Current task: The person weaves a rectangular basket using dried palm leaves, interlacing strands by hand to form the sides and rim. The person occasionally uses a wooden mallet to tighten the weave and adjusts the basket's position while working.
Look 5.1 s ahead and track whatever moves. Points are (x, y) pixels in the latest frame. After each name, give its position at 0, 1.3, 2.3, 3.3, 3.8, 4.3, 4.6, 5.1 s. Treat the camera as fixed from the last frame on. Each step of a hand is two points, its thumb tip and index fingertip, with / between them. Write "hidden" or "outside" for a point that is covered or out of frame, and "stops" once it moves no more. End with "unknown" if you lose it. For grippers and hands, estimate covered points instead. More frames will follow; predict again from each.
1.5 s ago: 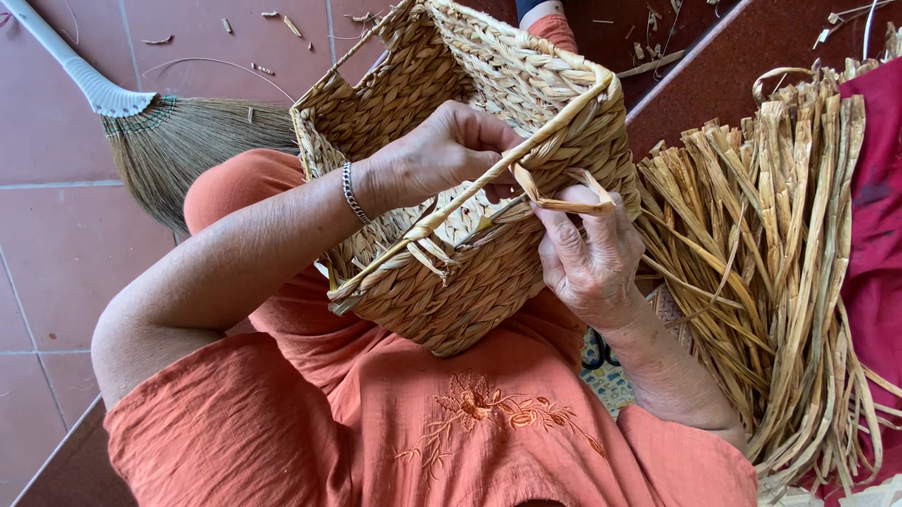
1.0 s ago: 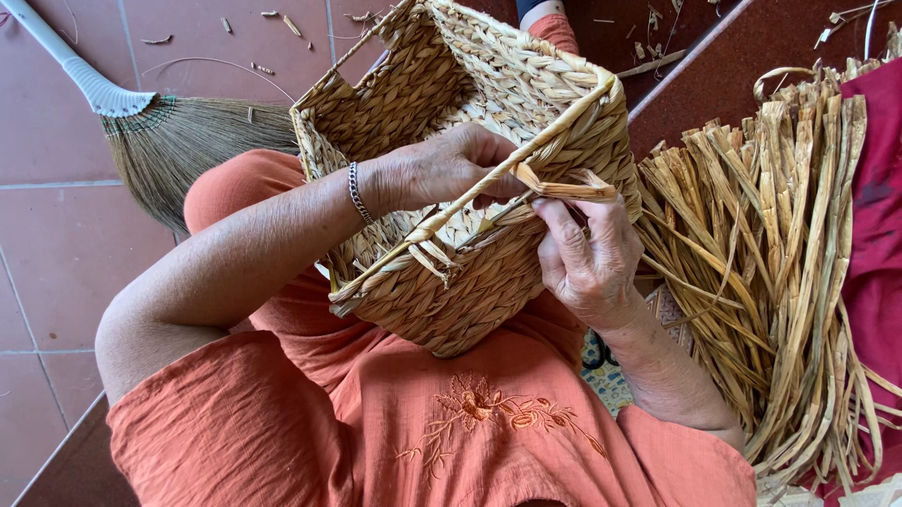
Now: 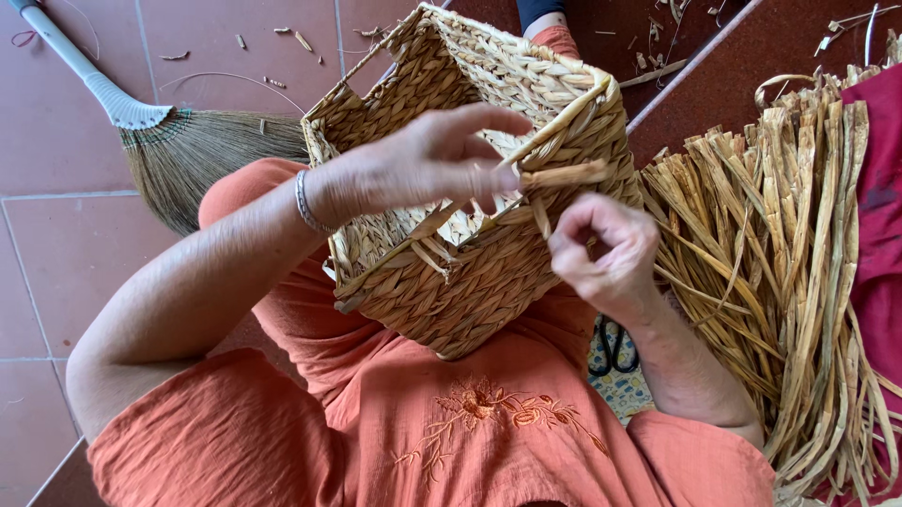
rectangular woven basket: (469, 180) (473, 177) (483, 175) (452, 171) (454, 168) (459, 172) (456, 175) (459, 179)
dried palm leaf strand: (547, 190) (540, 254) (547, 282) (490, 96) (517, 93) (444, 114) (420, 168) (523, 151)
left hand: (506, 190)/(523, 136) (519, 208)/(512, 197) (508, 219)/(530, 151) (515, 151)/(511, 119) (525, 149)/(502, 132) (496, 166)/(481, 154) (472, 184)/(451, 179) (490, 188)/(513, 139)
right hand: (560, 230)/(565, 237) (552, 302)/(566, 329) (558, 259)/(550, 262) (527, 212)/(519, 195) (522, 206)/(513, 198) (527, 214)/(530, 196) (530, 217)/(518, 200) (496, 237)/(511, 187)

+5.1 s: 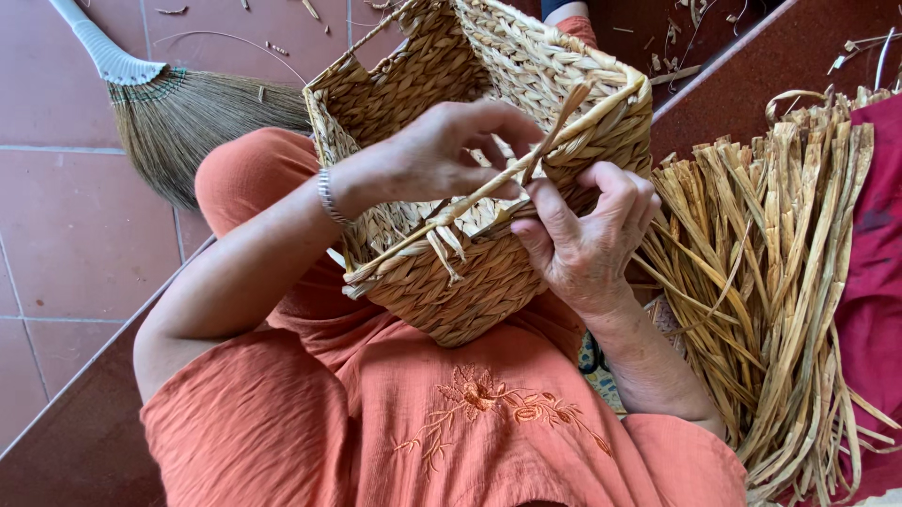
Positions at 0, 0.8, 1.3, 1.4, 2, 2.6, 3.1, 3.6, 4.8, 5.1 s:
dried palm leaf strand: (550, 138) (522, 132) (470, 118) (466, 110) (512, 139) (494, 160) (505, 154) (517, 177) (491, 257) (466, 154)
left hand: (511, 175)/(540, 124) (512, 116)/(517, 124) (481, 98)/(470, 69) (467, 125)/(469, 88) (507, 147)/(513, 154) (505, 185)/(522, 173) (520, 197)/(529, 184) (511, 169)/(526, 128) (499, 266)/(492, 239) (447, 161)/(445, 164)
right hand: (513, 227)/(533, 176) (522, 231)/(530, 204) (518, 235)/(524, 207) (518, 235)/(524, 207) (515, 230)/(526, 207) (517, 235)/(525, 209) (514, 234)/(536, 208) (548, 225)/(561, 230) (542, 206)/(539, 183) (515, 247)/(519, 189)

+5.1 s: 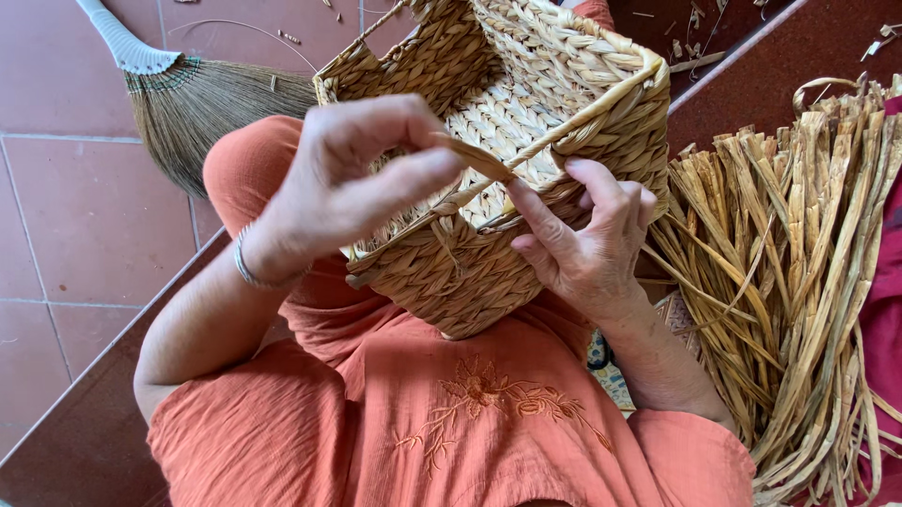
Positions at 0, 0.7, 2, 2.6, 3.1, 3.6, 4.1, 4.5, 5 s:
rectangular woven basket: (489, 152) (486, 145) (486, 144) (487, 147) (497, 142) (493, 140) (490, 143) (496, 135) (495, 130)
dried palm leaf strand: (465, 152) (486, 119) (503, 147) (516, 152) (546, 250) (514, 272) (448, 150) (509, 156) (486, 126)
left hand: (445, 159)/(443, 163) (474, 99)/(483, 58) (515, 178)/(518, 159) (523, 185)/(533, 170) (483, 156)/(513, 114) (474, 306)/(513, 267) (467, 165)/(443, 163) (489, 160)/(528, 123) (480, 111)/(488, 40)
right hand: (515, 246)/(520, 186) (524, 236)/(538, 199) (491, 255)/(531, 207) (518, 229)/(549, 196) (563, 290)/(568, 294) (549, 207)/(552, 192) (526, 215)/(520, 189) (500, 232)/(517, 166) (512, 237)/(525, 192)

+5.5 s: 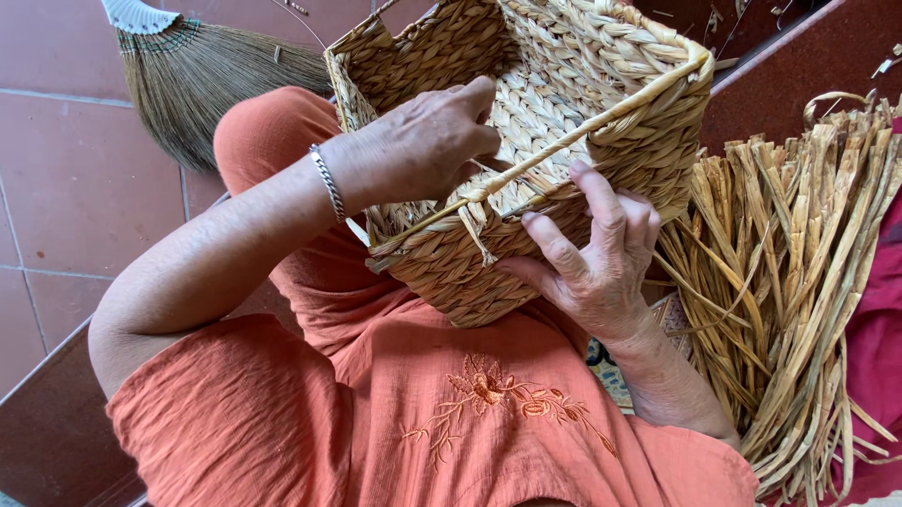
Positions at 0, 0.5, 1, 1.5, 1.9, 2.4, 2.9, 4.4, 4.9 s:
dried palm leaf strand: (493, 162) (524, 144) (524, 157) (543, 184) (538, 221) (537, 267) (507, 201) (522, 160) (535, 189)
left hand: (489, 163)/(485, 150) (524, 126)/(521, 120) (529, 187)/(534, 171) (527, 200)/(544, 166) (513, 186)/(546, 134) (499, 299)/(531, 259) (503, 210)/(499, 196) (516, 147)/(516, 137) (522, 198)/(535, 186)
right hand: (498, 264)/(529, 214) (500, 267)/(529, 216) (500, 263)/(532, 214) (527, 225)/(548, 210) (563, 230)/(569, 232) (560, 313)/(565, 301) (538, 224)/(538, 212) (503, 250)/(521, 222) (520, 236)/(534, 222)

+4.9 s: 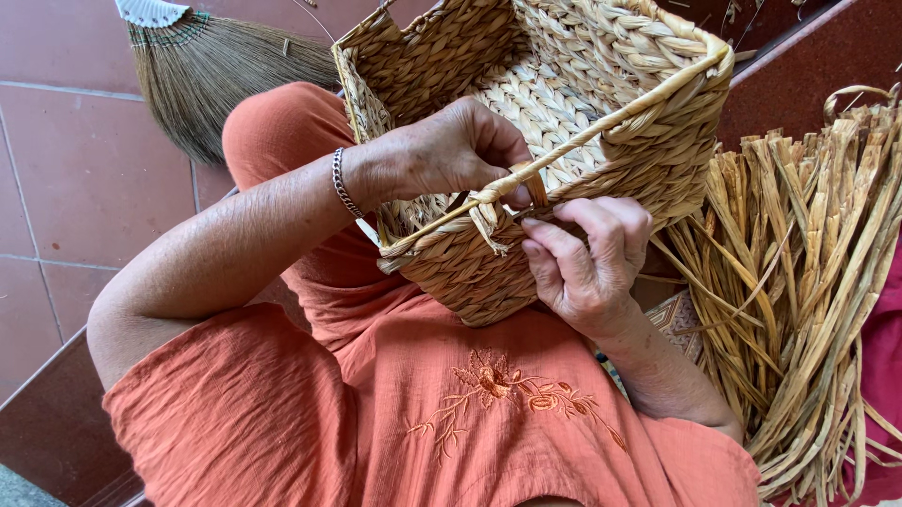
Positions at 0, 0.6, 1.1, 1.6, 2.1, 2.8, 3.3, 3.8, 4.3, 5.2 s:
dried palm leaf strand: (536, 189) (532, 198) (528, 263) (511, 207) (515, 198) (514, 198) (518, 205) (520, 206) (527, 205) (534, 232)
left hand: (523, 198)/(537, 185) (522, 203)/(538, 180) (487, 287)/(524, 258) (506, 211)/(499, 198) (510, 173)/(541, 142) (501, 181)/(509, 172) (516, 198)/(529, 184) (517, 202)/(533, 190) (522, 208)/(532, 204) (491, 182)/(522, 155)
right hand: (521, 236)/(535, 222) (533, 220)/(539, 217) (526, 298)/(539, 298) (538, 226)/(544, 209) (503, 246)/(520, 195) (525, 237)/(532, 216) (522, 238)/(533, 218) (525, 223)/(542, 211) (531, 224)/(545, 218) (554, 247)/(560, 257)

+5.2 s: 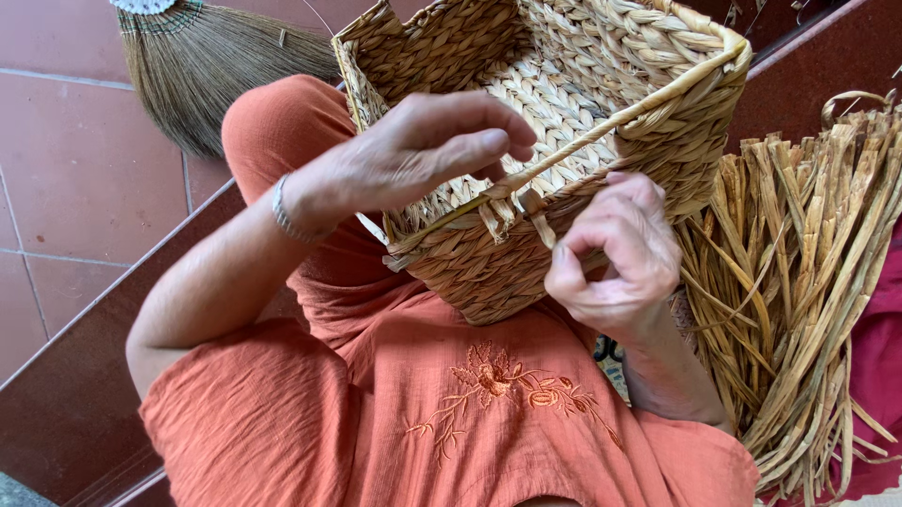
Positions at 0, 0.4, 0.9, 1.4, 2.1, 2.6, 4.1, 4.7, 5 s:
rectangular woven basket: (537, 132) (530, 134) (531, 133) (542, 123) (535, 123) (529, 124) (539, 101) (520, 70) (517, 84)
dried palm leaf strand: (541, 225) (528, 238) (520, 221) (531, 209) (511, 201) (509, 197) hidden hidden hidden
left hand: (499, 173)/(531, 146) (501, 231)/(538, 142) (486, 209)/(526, 141) (502, 209)/(529, 139) (489, 209)/(516, 152) (488, 192)/(504, 188) (522, 199)/(524, 175) (502, 192)/(519, 151) (505, 212)/(525, 164)
right hand: (561, 240)/(568, 251) (512, 276)/(543, 249) (503, 253)/(510, 242) (524, 229)/(557, 213) (518, 226)/(510, 205) (505, 215)/(517, 210) (682, 151)/(707, 113) (632, 176)/(617, 188) (535, 206)/(539, 219)

